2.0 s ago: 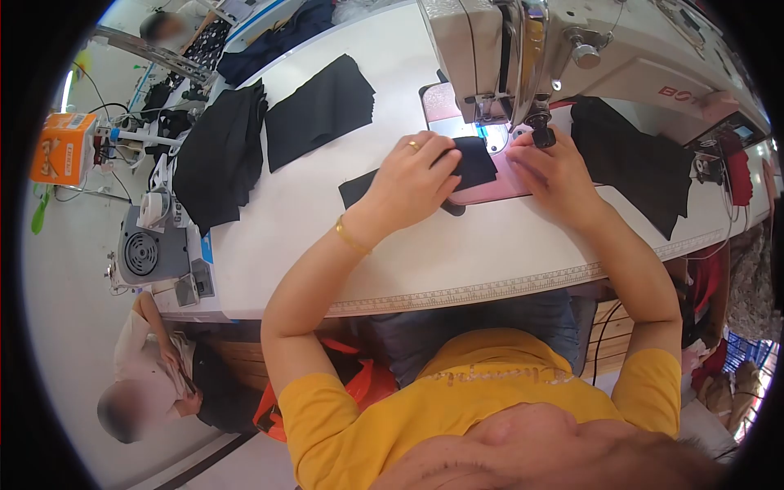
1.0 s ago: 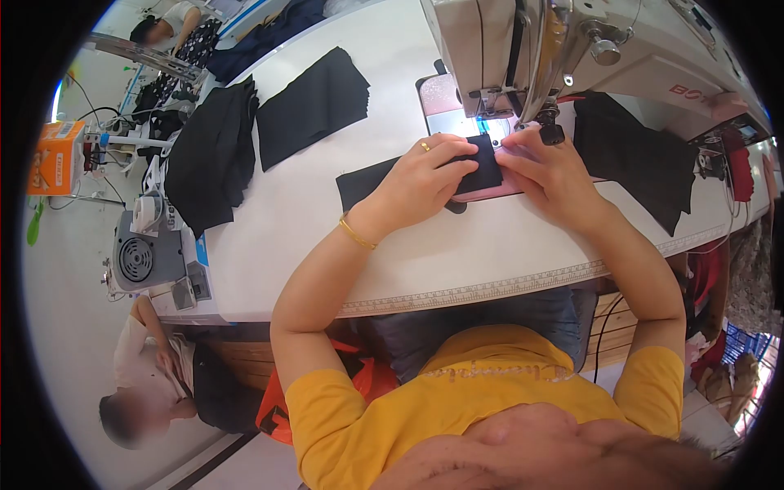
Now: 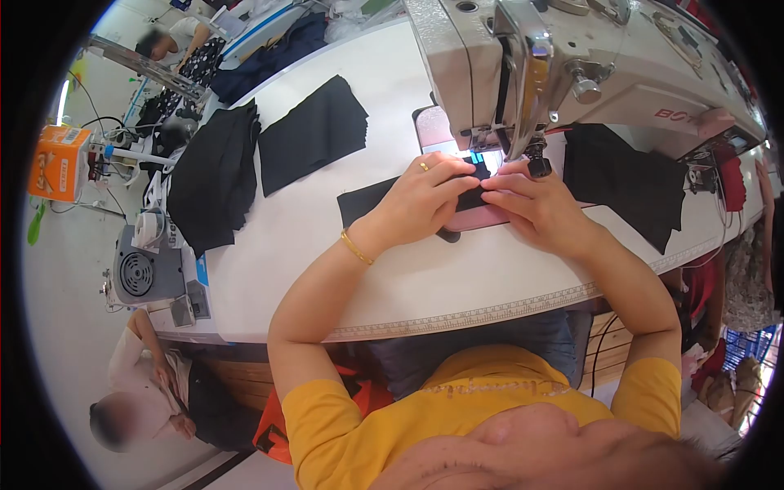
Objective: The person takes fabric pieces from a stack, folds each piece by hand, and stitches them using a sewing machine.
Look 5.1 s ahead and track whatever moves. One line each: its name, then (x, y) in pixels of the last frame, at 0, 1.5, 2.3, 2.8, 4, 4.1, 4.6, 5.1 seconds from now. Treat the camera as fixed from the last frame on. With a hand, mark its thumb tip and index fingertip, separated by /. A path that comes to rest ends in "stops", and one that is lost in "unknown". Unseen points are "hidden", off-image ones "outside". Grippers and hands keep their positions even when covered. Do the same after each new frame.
black fabric piece: (414, 196) (483, 278) (627, 180) stops
black fabric piece: (312, 134) (316, 135) (425, 275) (433, 244) (414, 199) (413, 197) (413, 186) (402, 168)
left hand: (451, 197)/(472, 186) (313, 135)/(302, 132) (450, 286)/(465, 275) (452, 231)/(458, 222) (459, 177)/(446, 175) (459, 175)/(446, 173) (456, 174)/(449, 169) (454, 171)/(465, 165)
right hand: (506, 211)/(489, 195) (477, 296)/(470, 282) (513, 271)/(503, 238) (489, 284)/(474, 246) (495, 207)/(487, 197) (494, 205)/(487, 197) (495, 204)/(484, 194) (501, 196)/(489, 181)

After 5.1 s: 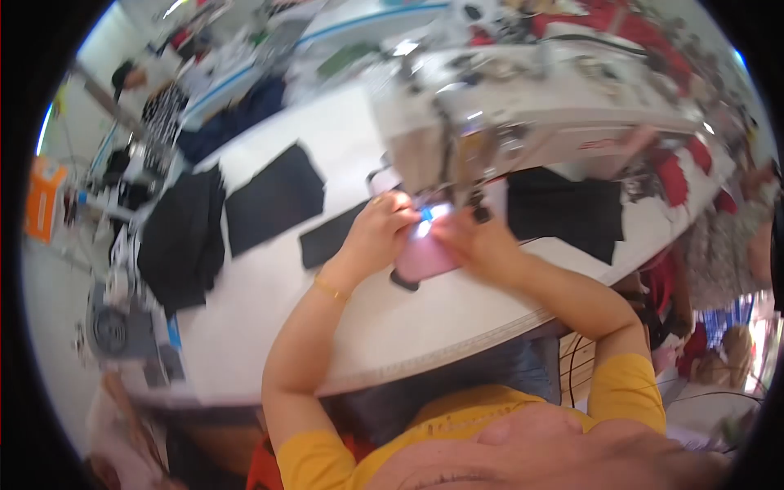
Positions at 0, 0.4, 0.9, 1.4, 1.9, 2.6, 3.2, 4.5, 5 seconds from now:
black fabric piece: (361, 229) (363, 224) (457, 328) (386, 307) (370, 265) (370, 255) (363, 241) (576, 212) (574, 207)
black fabric piece: (274, 198) (274, 198) (274, 198) (274, 198) (274, 198) (274, 198) (274, 198) (277, 209) (353, 282)
left hand: (407, 227)/(417, 221) (410, 199)/(419, 188) (443, 289)/(439, 286) (392, 297)/(401, 277) (412, 255)/(422, 246) (419, 241)/(423, 232) (409, 245)/(421, 238) (291, 240)/(289, 236) (376, 307)/(382, 303)
right hand: (452, 244)/(439, 233) (448, 248)/(444, 241) (449, 327)/(442, 284) (423, 274)/(407, 265) (461, 256)/(447, 249) (455, 262)/(442, 249) (455, 257)/(439, 238) (549, 226)/(552, 205) (528, 196)/(532, 172)

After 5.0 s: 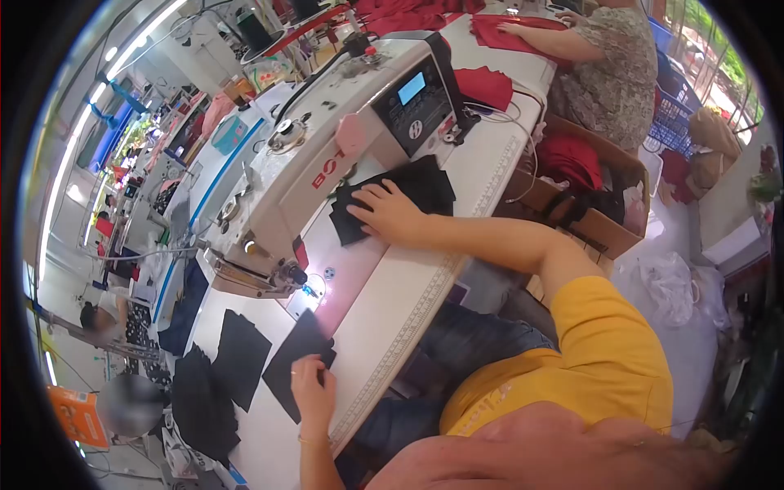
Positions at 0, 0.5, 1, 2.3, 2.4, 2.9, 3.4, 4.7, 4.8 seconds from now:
black fabric piece: (298, 363) (300, 351) (297, 341) (278, 331) (277, 330) (283, 333) (299, 349) (295, 339) (295, 339)
left hand: (319, 369)/(319, 365) (309, 347)/(308, 346) (316, 309)/(310, 316) (308, 307)/(306, 304) (308, 308)/(306, 305) (294, 304)/(287, 294) (265, 371)/(259, 370) (323, 322)/(317, 317) (323, 320)/(316, 316)
right hand: (363, 225)/(352, 208) (357, 342)/(319, 337) (338, 312)/(322, 312) (337, 305)/(320, 301) (340, 304)/(323, 300) (339, 307)/(323, 303) (331, 325)/(311, 315) (337, 289)/(319, 294) (337, 289)/(319, 292)

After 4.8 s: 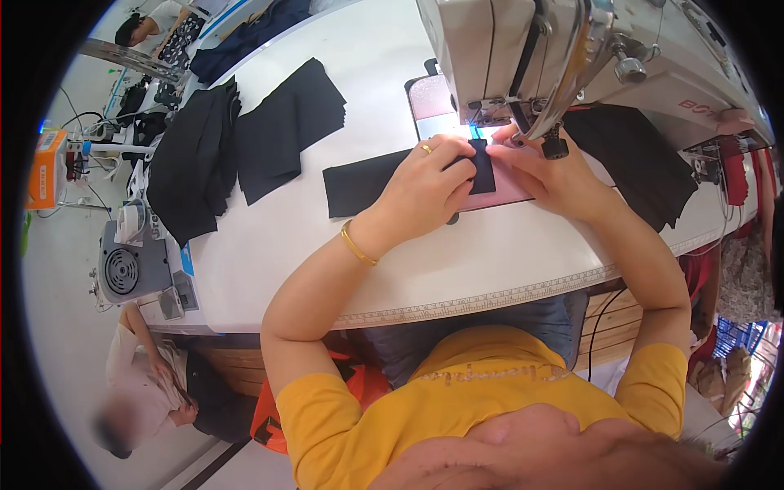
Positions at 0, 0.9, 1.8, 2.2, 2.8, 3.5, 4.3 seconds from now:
black fabric piece: (409, 178) (387, 150) (636, 164) stops
black fabric piece: (271, 145) (271, 145) (343, 179) (401, 206) (411, 181) (410, 166) (406, 195)
left hand: (468, 186)/(468, 176) (448, 153)/(463, 140) (404, 198)/(410, 185) (448, 217)/(451, 201) (463, 149)/(453, 146) (455, 185)/(473, 178) (387, 196)/(412, 183)
right hand: (514, 166)/(497, 152) (518, 173)/(496, 154) (632, 164)/(622, 133) (498, 230)/(468, 202) (500, 200)/(491, 178) (502, 204)/(491, 175) (503, 186)/(493, 168)

